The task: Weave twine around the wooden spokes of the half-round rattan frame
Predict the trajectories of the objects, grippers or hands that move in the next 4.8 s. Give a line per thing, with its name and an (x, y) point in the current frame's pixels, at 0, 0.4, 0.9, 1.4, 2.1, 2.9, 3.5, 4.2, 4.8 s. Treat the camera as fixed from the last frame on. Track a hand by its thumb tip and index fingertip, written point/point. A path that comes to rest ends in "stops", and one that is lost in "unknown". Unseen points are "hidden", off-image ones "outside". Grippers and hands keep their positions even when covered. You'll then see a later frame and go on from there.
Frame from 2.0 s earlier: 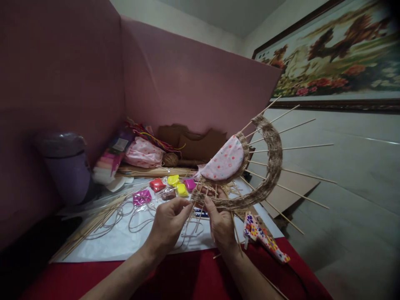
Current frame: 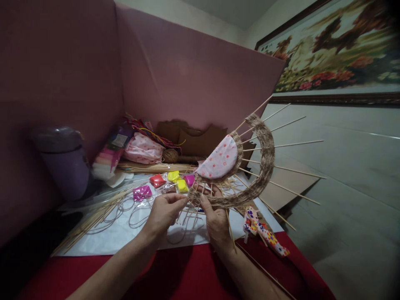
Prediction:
half-round woven frame with wooden spokes and pink dotted center: (238, 166) (236, 167) (236, 173) (234, 174) (234, 176) (236, 176) (236, 175) (240, 178) (247, 174)
long strand of brown twine: (134, 217) (135, 216) (135, 216) (137, 218) (137, 223) (140, 223) (141, 222) (141, 219) (133, 220)
left hand: (192, 197)/(189, 201) (194, 205)/(196, 207) (188, 217)/(198, 202) (183, 225)/(195, 203) (179, 222)/(196, 202) (185, 224)/(196, 201) (206, 221)/(200, 203) (208, 217)/(199, 203) (207, 216)/(201, 200)
right hand: (202, 194)/(205, 180) (202, 194)/(206, 184) (208, 190)/(211, 180) (206, 190)/(211, 180) (212, 187)/(214, 179) (212, 187)/(213, 182) (214, 186)/(214, 179) (214, 185)/(215, 178) (203, 191)/(211, 181)

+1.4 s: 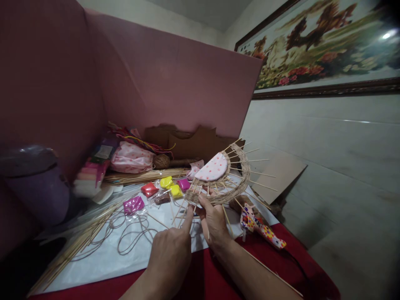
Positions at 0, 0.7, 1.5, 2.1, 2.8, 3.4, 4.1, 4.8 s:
half-round woven frame with wooden spokes and pink dotted center: (225, 174) (226, 176) (228, 176) (227, 176) (232, 178) (238, 173) (237, 173) (227, 172)
left hand: (179, 234)/(190, 208) (175, 232)/(192, 208) (182, 233)/(191, 206) (202, 227)/(195, 208) (204, 223)/(194, 208) (202, 222)/(196, 205) unknown
right hand: (199, 194)/(204, 183) (205, 191)/(207, 182) (205, 191)/(205, 186) (206, 190)/(206, 182) (207, 188)/(207, 181) (197, 196)/(204, 184) (203, 192)/(201, 182) (192, 197)/(194, 188)

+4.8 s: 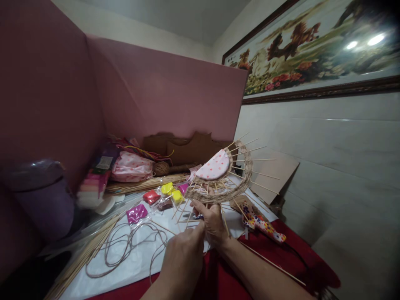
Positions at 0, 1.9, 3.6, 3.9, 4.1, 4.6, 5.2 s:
half-round woven frame with wooden spokes and pink dotted center: (226, 173) (165, 175) (179, 180) (178, 178) (177, 176) (176, 182) (173, 178)
long strand of brown twine: (129, 243) (175, 263) (201, 239) (198, 237) stops
left hand: (203, 234)/(209, 226) (171, 200)/(173, 192) (178, 204)/(182, 202) unknown
right hand: (195, 199)/(196, 191) (195, 210)/(189, 210) (194, 203)/(194, 207) (193, 205)/(195, 209) stops

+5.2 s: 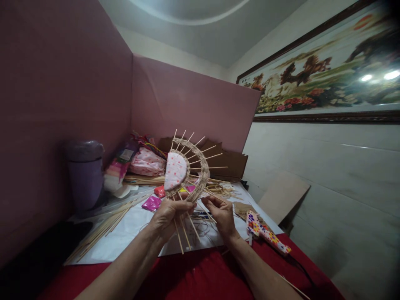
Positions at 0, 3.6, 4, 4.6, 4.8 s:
right hand: (202, 199)/(203, 204) (213, 190)/(211, 195) (205, 197)/(203, 192) (211, 193)/(206, 202) (212, 193)/(206, 202)

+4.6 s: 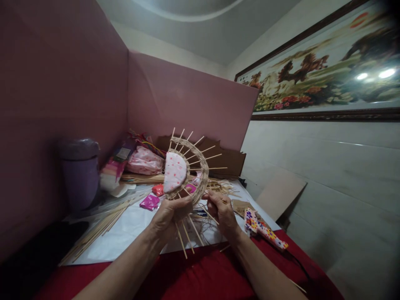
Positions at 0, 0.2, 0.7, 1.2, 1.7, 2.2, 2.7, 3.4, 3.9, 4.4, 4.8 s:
half-round woven frame with wooden spokes and pink dotted center: (188, 172) (187, 172) (187, 173) (194, 184) (194, 185) (195, 184) (191, 184) (180, 200) (172, 214) (170, 215) (168, 215)
left hand: (194, 199)/(194, 190) (195, 200)/(193, 191) (188, 191)/(185, 190) (191, 197)/(191, 198) (187, 207)/(189, 208) (188, 206)/(191, 209) (189, 207)/(190, 210) (181, 192)/(186, 191) (184, 192)/(182, 193) (183, 196)/(181, 198) (179, 193)/(180, 198)
right hand: (209, 191)/(204, 200) (210, 191)/(204, 200) (210, 191)/(205, 200) (208, 191)/(204, 201) (203, 198)/(202, 211) (204, 197)/(204, 211) (203, 198)/(206, 212) (202, 205)/(205, 221) (198, 217)/(210, 230) (197, 220)/(208, 234) (198, 220)/(199, 226)

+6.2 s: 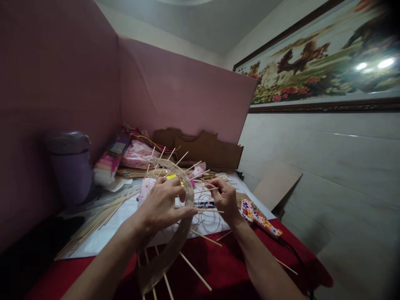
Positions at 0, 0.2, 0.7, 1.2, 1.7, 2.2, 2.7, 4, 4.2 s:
half-round woven frame with wooden spokes and pink dotted center: (168, 215) (166, 215) (168, 220) (170, 224) (170, 218) (173, 218) (175, 218) (182, 227) (190, 229)
long strand of brown twine: (209, 216) (211, 215) (213, 214) (214, 217) (219, 213) (220, 213) (218, 215) (225, 211) (229, 211)
left hand: (197, 211)/(184, 204) (196, 212)/(183, 206) (198, 224)/(186, 215) (202, 226)/(193, 224) (202, 223)/(194, 221) (206, 224)/(197, 223) (208, 224)/(195, 225) (211, 252)/(199, 248) (215, 260)/(200, 255)
right hand: (208, 184)/(208, 188) (212, 182)/(212, 185) (207, 186)/(211, 190) (201, 191)/(206, 194) (210, 185)/(215, 190) (207, 184)/(211, 189) (205, 185)/(206, 190) (213, 187)/(222, 190) (222, 183)/(229, 188)

